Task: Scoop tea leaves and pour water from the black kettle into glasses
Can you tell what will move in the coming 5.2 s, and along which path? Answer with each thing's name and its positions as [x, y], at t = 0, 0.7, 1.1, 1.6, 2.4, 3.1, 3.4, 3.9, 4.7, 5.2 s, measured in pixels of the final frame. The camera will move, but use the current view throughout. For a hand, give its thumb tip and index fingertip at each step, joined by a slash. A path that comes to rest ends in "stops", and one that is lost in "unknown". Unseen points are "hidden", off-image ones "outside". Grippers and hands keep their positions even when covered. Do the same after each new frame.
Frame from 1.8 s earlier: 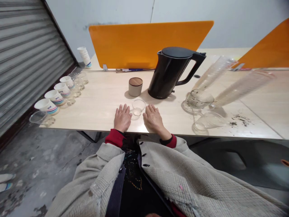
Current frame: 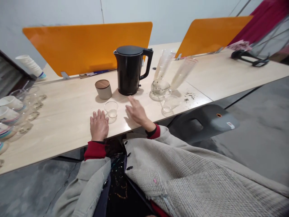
small gold spoon: [163, 90] [164, 88] [165, 87] [165, 86] [166, 84] [164, 82] [163, 81] [169, 80] [163, 81] [161, 83]
right hand: [128, 104]/[127, 96] [169, 86]/[167, 86] [172, 83]/[169, 84] unknown

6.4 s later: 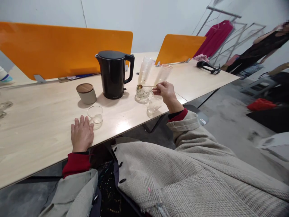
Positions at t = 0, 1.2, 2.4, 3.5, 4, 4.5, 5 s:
small gold spoon: [146, 87] [148, 91] [102, 105] [99, 108] [148, 83] [147, 92] [145, 95]
right hand: [156, 86]/[157, 85] [152, 88]/[149, 90] [107, 97]/[109, 101] [104, 101]/[103, 105] [154, 75]/[152, 80] [149, 85]/[151, 87] [109, 115]/[110, 110]

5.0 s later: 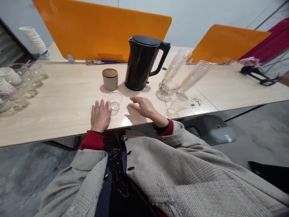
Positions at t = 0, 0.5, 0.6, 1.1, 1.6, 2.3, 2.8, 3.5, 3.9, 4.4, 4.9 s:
right hand: [128, 103]/[129, 99] [117, 105]/[117, 99] [119, 105]/[119, 97] [122, 106]/[124, 98] stops

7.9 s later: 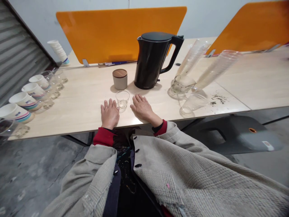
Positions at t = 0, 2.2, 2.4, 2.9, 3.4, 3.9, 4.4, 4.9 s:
clear plastic cup: [122, 99] [39, 119] [40, 119] [40, 119] [40, 120] [40, 120] [39, 120] [36, 117]
left hand: [117, 107]/[114, 101] [50, 114]/[38, 116] [50, 114]/[39, 117] [48, 114]/[39, 116] [47, 115]/[37, 116] [45, 117]/[37, 117] [44, 117]/[36, 117] [50, 117]/[43, 116]

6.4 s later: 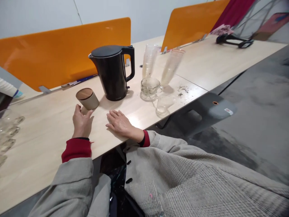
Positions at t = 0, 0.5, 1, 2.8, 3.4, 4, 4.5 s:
clear plastic cup: [165, 104] [165, 104] [165, 104] [164, 101] [102, 115] [98, 118] [98, 119]
right hand: [106, 125]/[107, 115] [105, 122]/[105, 115] [165, 102]/[163, 102] [171, 95]/[165, 98] [102, 115]/[102, 120] [98, 116]/[91, 114] [83, 103]/[83, 88]

